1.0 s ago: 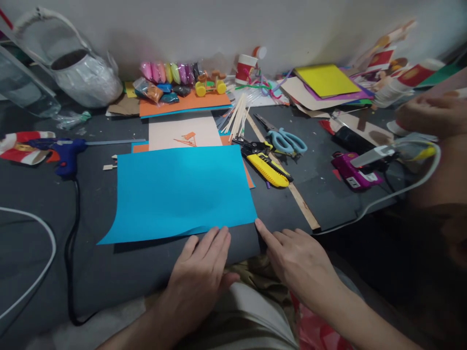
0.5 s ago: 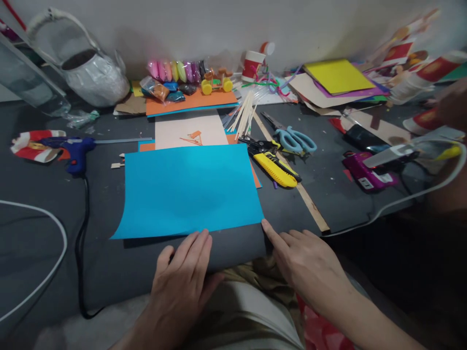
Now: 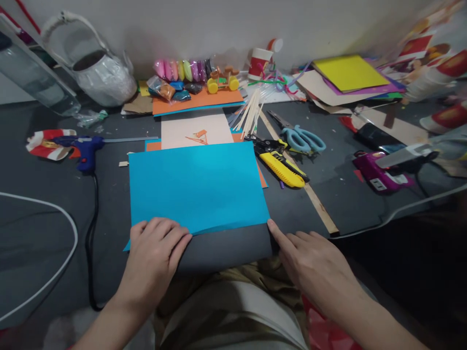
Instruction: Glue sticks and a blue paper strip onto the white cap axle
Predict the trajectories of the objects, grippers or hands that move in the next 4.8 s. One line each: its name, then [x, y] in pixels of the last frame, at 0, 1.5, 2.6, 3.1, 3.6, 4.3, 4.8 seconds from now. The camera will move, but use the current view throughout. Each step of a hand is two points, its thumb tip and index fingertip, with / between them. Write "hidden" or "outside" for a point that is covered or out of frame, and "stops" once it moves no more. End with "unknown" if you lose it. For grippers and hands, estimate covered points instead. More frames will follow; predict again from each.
left hand: [186, 233]/[188, 235] [148, 232]/[128, 244] [216, 297]/[203, 235] [153, 276]/[129, 241] [213, 278]/[201, 236] [176, 274]/[160, 234] [213, 283]/[209, 236]
right hand: [286, 244]/[270, 223] [289, 246]/[267, 223] [289, 244]/[268, 223] [289, 244]/[267, 225] [205, 266]/[197, 235] [261, 256]/[261, 224] [237, 274]/[233, 231]

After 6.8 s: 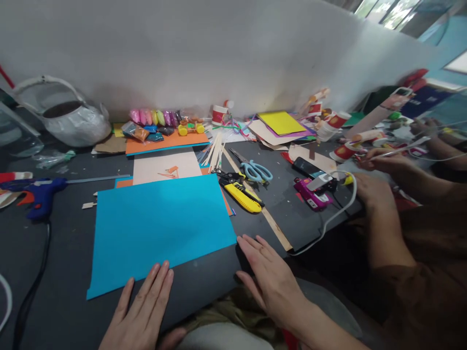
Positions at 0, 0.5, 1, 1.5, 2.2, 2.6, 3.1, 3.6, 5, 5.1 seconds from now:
blue paper sheet: [162, 228] [157, 217] [158, 214] [156, 218] [156, 221] [158, 221] stops
yellow and black utility knife: [243, 197] [243, 197] [243, 197] [246, 197] [261, 221] [263, 224] [265, 226] stops
left hand: [183, 319]/[175, 272] [193, 303]/[177, 259] [154, 311]/[137, 267] [207, 280]/[210, 237] [218, 269]/[215, 236] [219, 268]/[215, 235] [227, 261]/[223, 228] [231, 259]/[226, 224] [223, 264]/[220, 229] [223, 264]/[220, 229]
right hand: [240, 271]/[233, 243] [186, 301]/[180, 246] [234, 231]/[229, 213] [248, 202]/[248, 202] [269, 216]/[268, 223] [272, 221]/[270, 224] [275, 223]/[271, 226] stops

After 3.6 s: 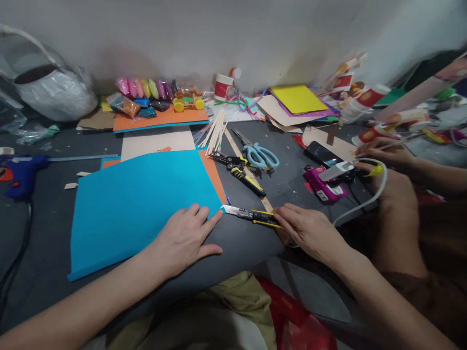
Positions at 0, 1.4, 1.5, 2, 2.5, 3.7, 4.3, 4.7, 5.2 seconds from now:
yellow and black utility knife: [266, 219] [263, 221] [263, 220] [263, 220] [261, 221] [257, 225] [255, 226] [260, 232] [281, 250]
left hand: [222, 250]/[220, 213] [213, 255]/[213, 218] [213, 256]/[213, 217] [215, 254]/[215, 214] [210, 257]/[210, 219] [209, 258]/[210, 219] [204, 256]/[205, 223] [202, 253]/[204, 224] [201, 253]/[205, 226]
right hand: [276, 216]/[274, 221] [272, 218]/[272, 223] [272, 216]/[272, 220] [272, 218]/[272, 222] [270, 217]/[272, 223] [266, 221]/[268, 226] [263, 223]/[267, 228] [264, 236]/[271, 238] [282, 251]/[279, 248]

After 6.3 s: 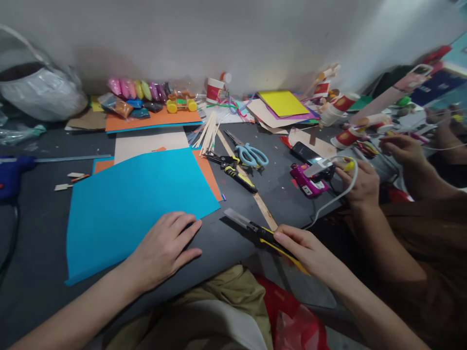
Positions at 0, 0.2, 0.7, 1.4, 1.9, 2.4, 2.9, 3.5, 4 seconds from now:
yellow and black utility knife: [271, 241] [267, 225] [257, 222] [249, 225] [243, 226] [244, 229] [244, 229] [241, 228] [240, 227]
left hand: [198, 246]/[201, 224] [197, 244]/[199, 225] [196, 242]/[198, 221] [197, 241]/[197, 218] [193, 248]/[194, 222] [191, 248]/[194, 222] [191, 248]/[194, 222] [191, 248]/[193, 223] [175, 252]/[177, 229]
right hand: [271, 231]/[279, 248] [269, 220]/[273, 234] [259, 216]/[264, 226] [253, 220]/[255, 228] [248, 223]/[250, 229] [249, 225]/[252, 233] [246, 225]/[248, 230] [244, 224]/[246, 229] [243, 223]/[245, 228]

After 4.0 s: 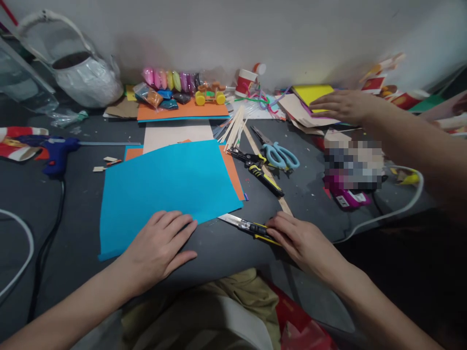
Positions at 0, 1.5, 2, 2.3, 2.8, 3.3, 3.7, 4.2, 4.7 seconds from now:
left hand: [196, 246]/[199, 224] [201, 242]/[207, 218] [202, 243]/[208, 217] [202, 243]/[209, 216] [206, 228]/[205, 213] [206, 225]/[204, 227] [205, 218]/[205, 220] [206, 221]/[214, 220] [204, 219]/[211, 213]
right hand: [269, 229]/[268, 234] [266, 226]/[265, 231] [266, 227]/[265, 231] [265, 225]/[265, 230] [269, 228]/[266, 228] [267, 228]/[263, 225] [266, 226]/[263, 226] [265, 228]/[264, 233] [264, 230]/[262, 233]

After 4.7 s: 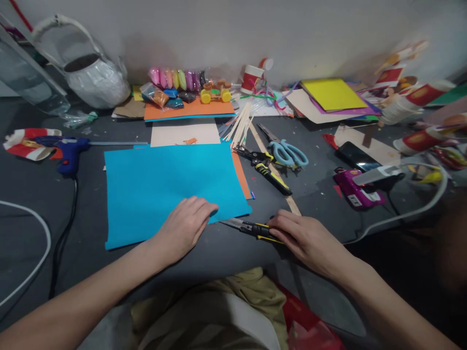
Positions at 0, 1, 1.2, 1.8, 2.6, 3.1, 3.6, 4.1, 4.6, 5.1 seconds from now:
yellow and black utility knife: [266, 231] [262, 232] [261, 232] [259, 234] [258, 235] [251, 232] [249, 233] [246, 234] [245, 233] [242, 234]
left hand: [210, 217]/[217, 211] [188, 232]/[199, 229] [187, 231]/[198, 230] [187, 230]/[198, 229] [189, 231]/[197, 227] [182, 239]/[195, 231] [182, 240]/[195, 232] [183, 239]/[193, 232] [162, 243]/[173, 234] [165, 241]/[179, 229]
right hand: [272, 229]/[269, 233] [267, 229]/[265, 233] [266, 230]/[265, 235] [264, 230]/[264, 235] [264, 230]/[262, 234] [256, 229]/[255, 232] [254, 230]/[255, 233] [250, 232]/[250, 235] [249, 230]/[248, 232] [246, 231]/[247, 235]

